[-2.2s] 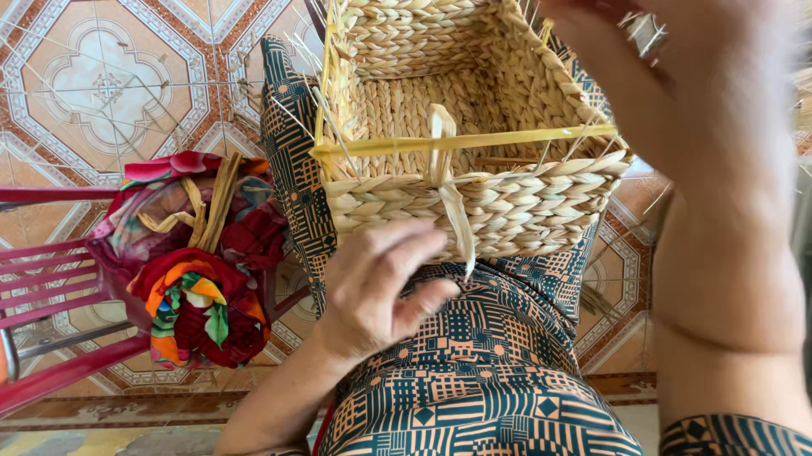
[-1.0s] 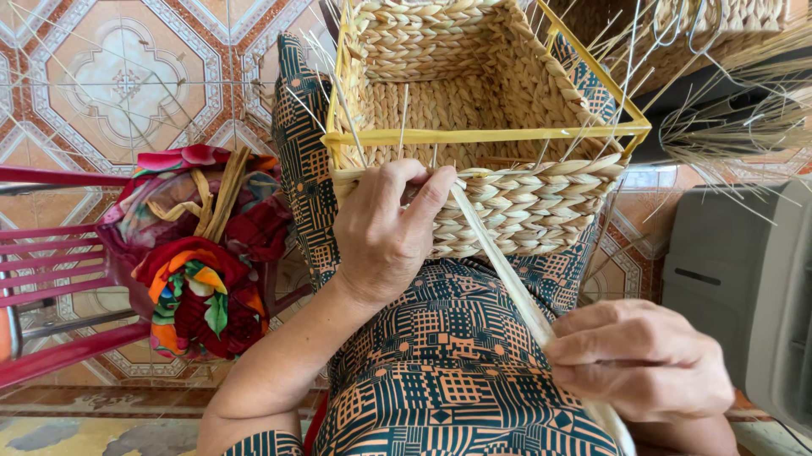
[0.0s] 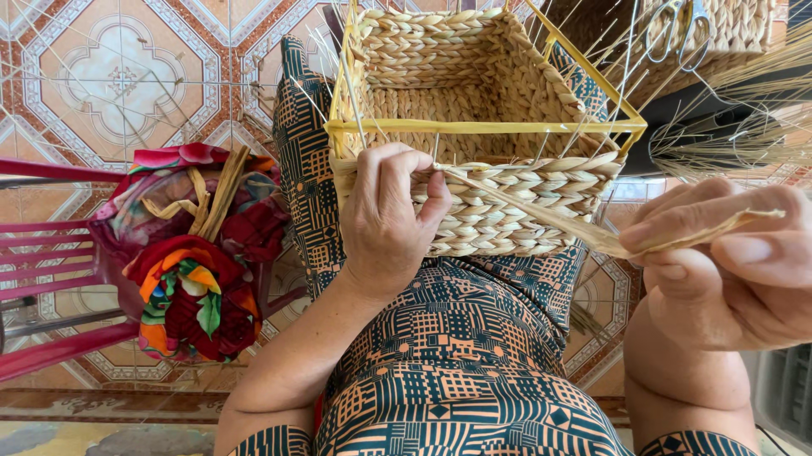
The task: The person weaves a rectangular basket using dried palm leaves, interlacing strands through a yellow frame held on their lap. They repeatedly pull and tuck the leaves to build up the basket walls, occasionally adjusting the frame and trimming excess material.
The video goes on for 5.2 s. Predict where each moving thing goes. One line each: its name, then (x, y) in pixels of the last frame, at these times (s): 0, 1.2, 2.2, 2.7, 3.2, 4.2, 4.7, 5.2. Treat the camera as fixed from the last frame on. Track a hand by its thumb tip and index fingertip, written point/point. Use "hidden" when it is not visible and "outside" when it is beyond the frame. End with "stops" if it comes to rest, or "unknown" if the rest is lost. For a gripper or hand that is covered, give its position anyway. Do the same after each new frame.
woven basket with yellow frame: (469, 127) (471, 125) (467, 113) (457, 115) (463, 115) (452, 124) stops
dried palm leaf strand: (599, 237) (506, 288) (456, 175) (465, 151) (465, 132) (463, 97) (453, 105) (450, 111)
left hand: (438, 172)/(422, 159) (434, 167)/(424, 161) (443, 168)/(431, 159) (445, 168)/(424, 166) (438, 180)/(440, 169) (435, 202)/(454, 178) (435, 205)/(455, 182) (459, 201)/(442, 184)
right hand: (670, 258)/(745, 236) (579, 405)/(568, 386) (482, 179)/(469, 152) (476, 135)/(462, 114) unknown

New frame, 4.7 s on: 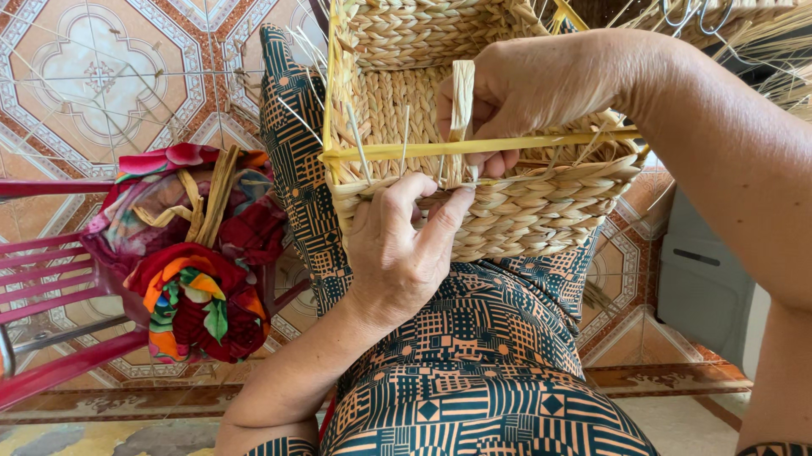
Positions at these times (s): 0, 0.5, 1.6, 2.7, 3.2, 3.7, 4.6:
dried palm leaf strand: (462, 101) (458, 107) (467, 155) (511, 264) (409, 131) (446, 180) (469, 101)
left hand: (446, 212)/(468, 189) (473, 209)/(455, 194) (448, 197)/(451, 167) (439, 194)/(462, 169) (462, 185)/(463, 155) (464, 184)/(441, 185) (449, 215)/(466, 183)
right hand: (463, 171)/(463, 164) (456, 166)/(468, 163) (588, 76)/(587, 59) (610, 345)/(606, 307) (460, 72)/(434, 60) (441, 151)/(432, 156) (474, 38)/(465, 26)

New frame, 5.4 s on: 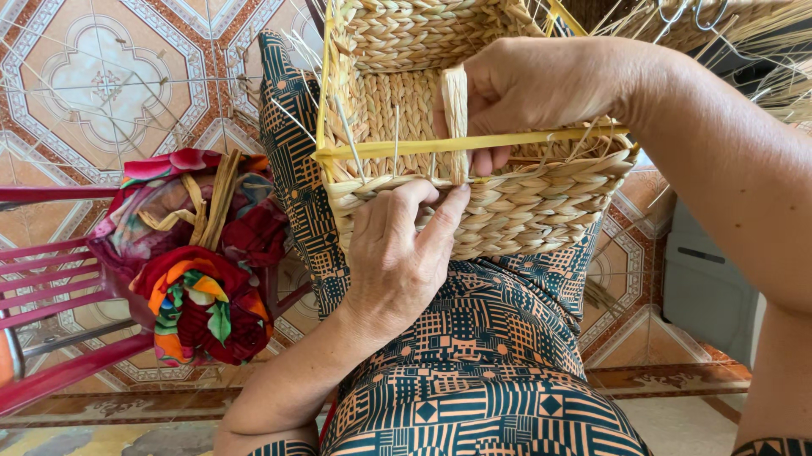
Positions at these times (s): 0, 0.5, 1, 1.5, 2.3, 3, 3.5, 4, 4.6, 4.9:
dried palm leaf strand: (455, 114) (453, 121) (474, 195) (537, 273) (507, 83) (461, 137) (477, 98) (478, 116) (478, 124) (479, 123)
left hand: (444, 218)/(463, 187) (470, 202)/(458, 193) (455, 198)/(453, 171) (434, 190)/(454, 161) (450, 179)/(474, 144) (457, 185)/(448, 176) (441, 219)/(465, 184) (451, 211)/(465, 187) stops
right hand: (446, 145)/(449, 154) (461, 179)/(456, 165) (575, 3)/(579, 5) (577, 325)/(581, 306) (486, 11)/(479, 6) (465, 121)/(485, 120) (469, 57)/(472, 49) (474, 104)/(451, 106) (477, 145)/(452, 141) (490, 151)/(457, 138)

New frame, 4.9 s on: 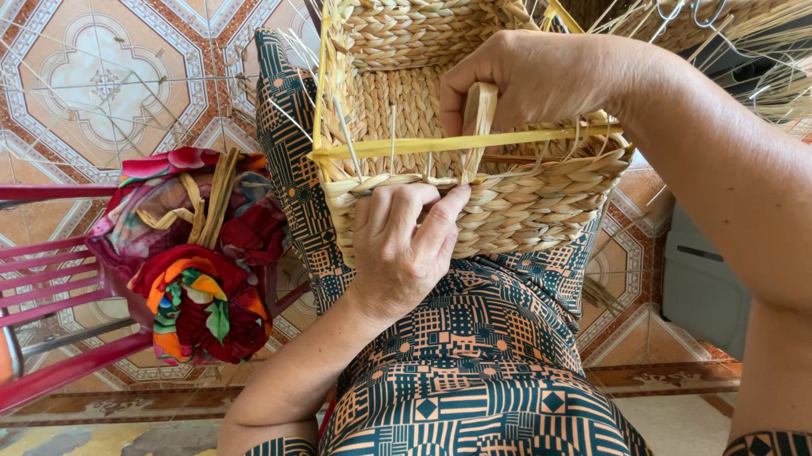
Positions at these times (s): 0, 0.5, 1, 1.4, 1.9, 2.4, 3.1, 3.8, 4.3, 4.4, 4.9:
woven basket with yellow frame: (457, 122) (465, 120) (467, 123) (468, 112) (472, 120) (470, 124) (473, 119) (476, 116) (482, 114) (480, 115) (478, 120)
dried palm leaf strand: (477, 120) (480, 123) (479, 126) (478, 200) (471, 217) (544, 254) (523, 87) (495, 104) (501, 100) (496, 100) (487, 117)
left hand: (448, 213)/(465, 187) (468, 197)/(454, 189) (468, 196)/(467, 190) (478, 261)/(477, 232) (462, 175)/(458, 157) (437, 184)/(463, 162) (454, 182)/(482, 151) (466, 175)/(472, 158) (466, 180)/(483, 162) (461, 192)/(491, 176) (459, 199)/(494, 178)
right hand: (488, 149)/(456, 136) (470, 169)/(452, 151) (479, 175)/(451, 154) (523, 72)/(507, 35) (485, 249)/(491, 241) (591, 284)/(594, 284) (497, 80)/(472, 62) (490, 79)/(484, 51) (527, 66)/(512, 44) (516, 69)/(503, 50) (489, 117)/(465, 111)

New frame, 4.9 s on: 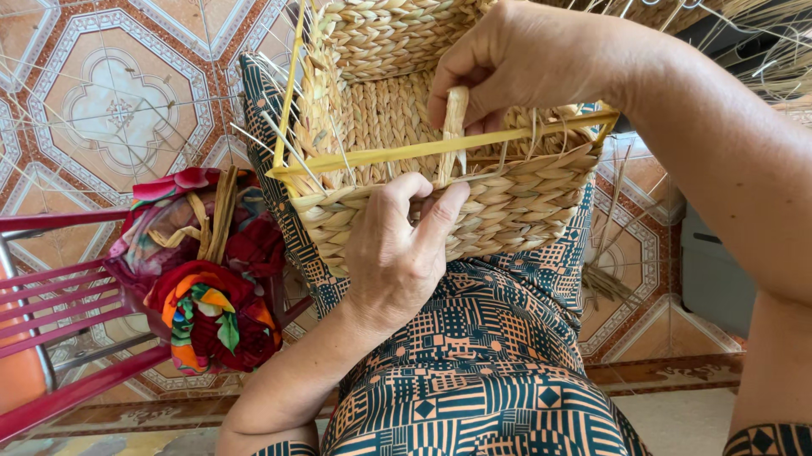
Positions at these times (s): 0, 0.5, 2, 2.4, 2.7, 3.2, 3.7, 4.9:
dried palm leaf strand: (453, 124) (449, 144) (521, 182) (461, 151) (456, 158) (451, 96) (455, 125) (454, 147)
left hand: (432, 206)/(461, 184) (433, 200)/(438, 178) (433, 191)/(451, 176) (462, 184)/(458, 157) (461, 179)/(443, 169) (454, 174)/(441, 173) (463, 186)/(446, 177) (457, 178)/(451, 167)
right hand: (454, 124)/(432, 119) (444, 167)/(431, 156) (618, 182)/(626, 187) (468, 48)/(453, 39) (458, 153)/(425, 148) (453, 73)/(422, 24) (456, 111)/(432, 102) (447, 153)/(449, 149)

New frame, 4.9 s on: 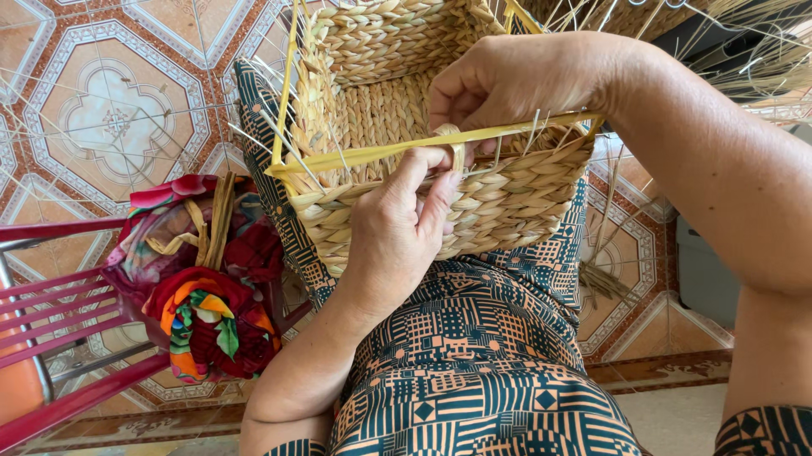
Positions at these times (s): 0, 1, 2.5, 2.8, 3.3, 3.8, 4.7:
dried palm leaf strand: (453, 146) (472, 198) (456, 131) (460, 110) (458, 140) (458, 138) (469, 168)
left hand: (457, 176)/(451, 165) (452, 166)/(444, 160) (459, 172)/(455, 166) (460, 171)/(462, 175) (465, 175)/(461, 167) (475, 182)/(469, 179) (472, 187)/(462, 173)
right hand: (447, 151)/(448, 148) (510, 230)/(515, 226) (450, 118)/(445, 111) (458, 74)/(487, 74) (459, 127)/(444, 112) (465, 120)/(452, 105) (460, 161)/(463, 158)

